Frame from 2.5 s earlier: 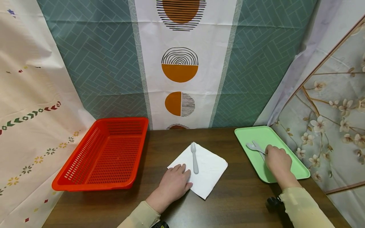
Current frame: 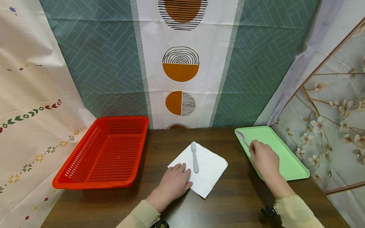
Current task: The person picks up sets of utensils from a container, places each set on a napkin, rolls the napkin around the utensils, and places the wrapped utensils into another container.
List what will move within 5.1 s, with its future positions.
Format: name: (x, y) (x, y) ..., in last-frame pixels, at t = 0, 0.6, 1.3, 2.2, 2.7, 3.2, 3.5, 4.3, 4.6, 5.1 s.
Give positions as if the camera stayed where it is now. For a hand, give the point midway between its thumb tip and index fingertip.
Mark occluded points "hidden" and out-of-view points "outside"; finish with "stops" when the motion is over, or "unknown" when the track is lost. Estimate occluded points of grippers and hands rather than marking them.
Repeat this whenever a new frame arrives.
gray plastic spoon: (246, 143) (238, 144) (227, 148) (212, 150) (206, 151) (202, 153) (201, 154) stops
right hand: (251, 150) (242, 152) (230, 155) (215, 156) (207, 158) (203, 157) (201, 158) stops

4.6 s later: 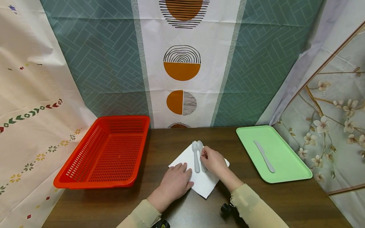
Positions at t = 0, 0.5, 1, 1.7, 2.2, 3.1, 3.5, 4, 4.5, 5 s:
right hand: (201, 157) (201, 157) (201, 157) (201, 158) (202, 158) (202, 160) (204, 160) (206, 161) (207, 162) (209, 163)

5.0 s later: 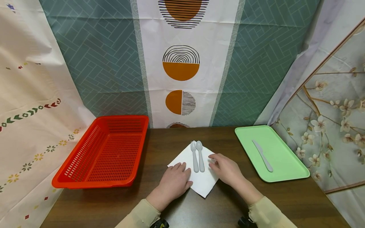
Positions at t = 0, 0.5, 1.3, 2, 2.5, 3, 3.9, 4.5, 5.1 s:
right hand: (208, 162) (211, 163) (217, 160) (221, 157) (225, 155) (228, 154) (237, 151) (242, 150) (247, 150)

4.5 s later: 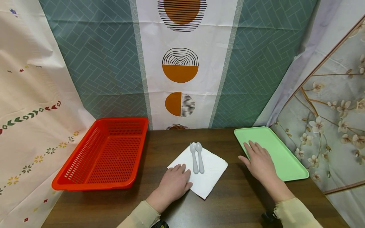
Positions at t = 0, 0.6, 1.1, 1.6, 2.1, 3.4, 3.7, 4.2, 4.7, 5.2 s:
right hand: (241, 151) (246, 151) (248, 151) (251, 152) (256, 153) (259, 157) stops

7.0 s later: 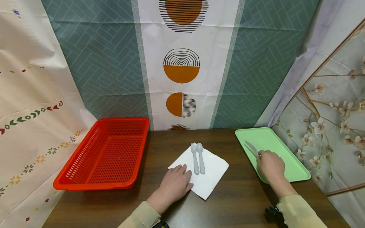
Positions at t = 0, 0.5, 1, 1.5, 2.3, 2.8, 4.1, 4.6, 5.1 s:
gray plastic knife: (257, 154) (256, 153) (253, 152) (251, 153) (247, 153) (244, 153) (232, 152) (223, 153) (217, 154)
right hand: (257, 157) (255, 155) (253, 154) (250, 155) (246, 155) (243, 155) (232, 154) (224, 155) (216, 156)

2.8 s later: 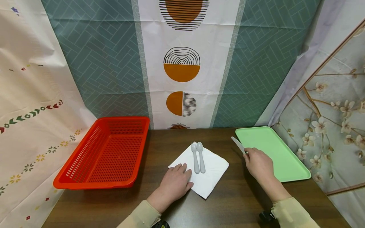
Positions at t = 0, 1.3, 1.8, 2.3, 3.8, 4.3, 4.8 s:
gray plastic knife: (244, 152) (232, 151) (223, 153) (217, 154) (208, 156) (207, 156) (205, 157)
right hand: (243, 154) (232, 153) (224, 154) (217, 155) (206, 151) (205, 153) (204, 154)

